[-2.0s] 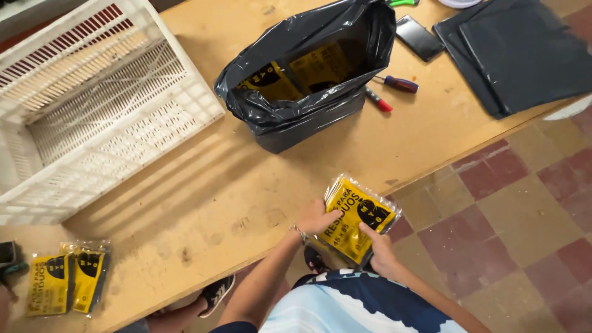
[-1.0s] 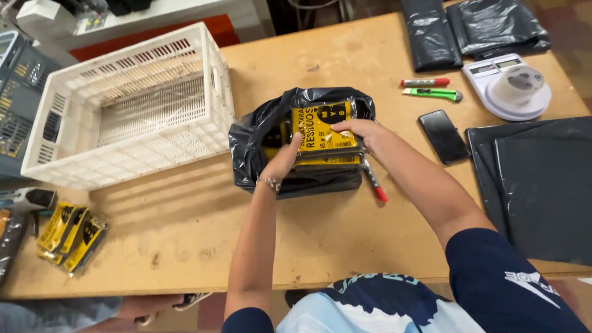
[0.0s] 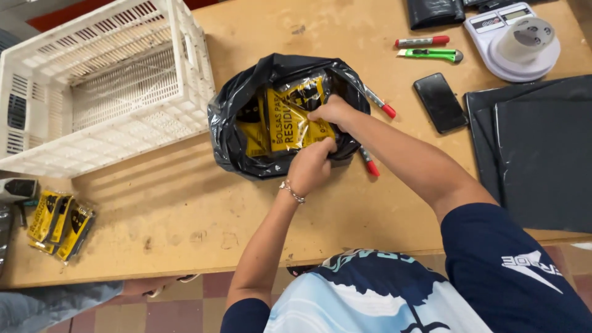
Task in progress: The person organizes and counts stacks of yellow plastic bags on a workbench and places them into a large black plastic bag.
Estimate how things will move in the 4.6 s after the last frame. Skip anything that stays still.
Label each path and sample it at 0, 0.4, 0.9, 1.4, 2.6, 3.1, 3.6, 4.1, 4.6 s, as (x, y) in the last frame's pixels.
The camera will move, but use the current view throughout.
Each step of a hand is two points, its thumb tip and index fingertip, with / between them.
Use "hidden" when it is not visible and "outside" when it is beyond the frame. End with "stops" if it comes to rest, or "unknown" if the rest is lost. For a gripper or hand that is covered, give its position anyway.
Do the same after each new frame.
large open black plastic bag: (285, 118) (288, 119) (284, 114) (280, 113) (275, 103) (264, 109) stops
left hand: (325, 158)/(332, 149) (326, 158)/(330, 152) (328, 154)/(331, 143) (328, 106)/(315, 81) (184, 118)/(184, 125) (260, 207)/(263, 188) (264, 248)/(262, 243) (225, 261)/(227, 253) (200, 256)/(199, 242)
right hand: (304, 120)/(325, 104) (305, 83)/(332, 92) (309, 98)/(320, 69) (335, 40)/(328, 29) (355, 97)/(365, 88) (353, 146)/(336, 130) (325, 227)/(322, 221) (285, 225)/(282, 218) (253, 230)/(247, 215)

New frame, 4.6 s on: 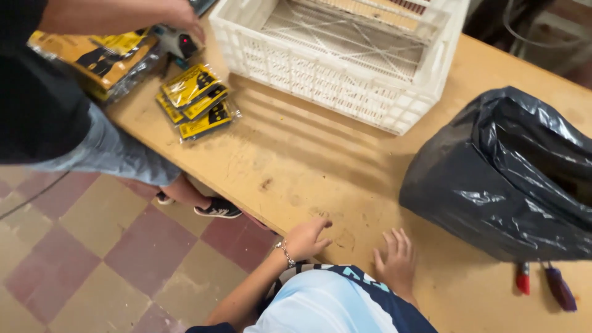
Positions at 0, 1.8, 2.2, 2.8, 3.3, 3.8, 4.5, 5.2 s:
left hand: (330, 240)/(330, 225) (331, 235)/(327, 205) (335, 232)/(330, 204) (340, 227)/(339, 202) (350, 234)/(349, 217) (428, 315)/(424, 300) (428, 316)/(423, 303) (433, 308)/(426, 303)

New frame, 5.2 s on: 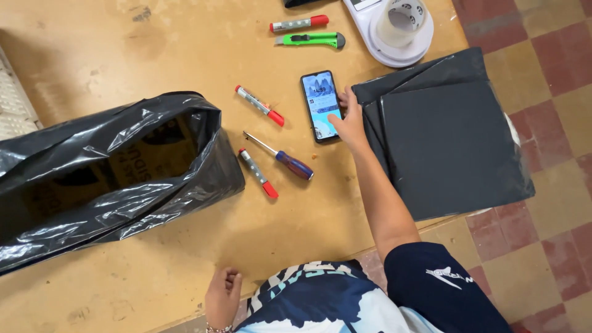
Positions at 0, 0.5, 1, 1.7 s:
left hand: (239, 276)/(237, 274) (238, 277)/(236, 273) (223, 292)/(236, 266) outside
right hand: (332, 115)/(346, 87) (336, 107)/(347, 87) (314, 194)/(306, 185) outside/(248, 252)

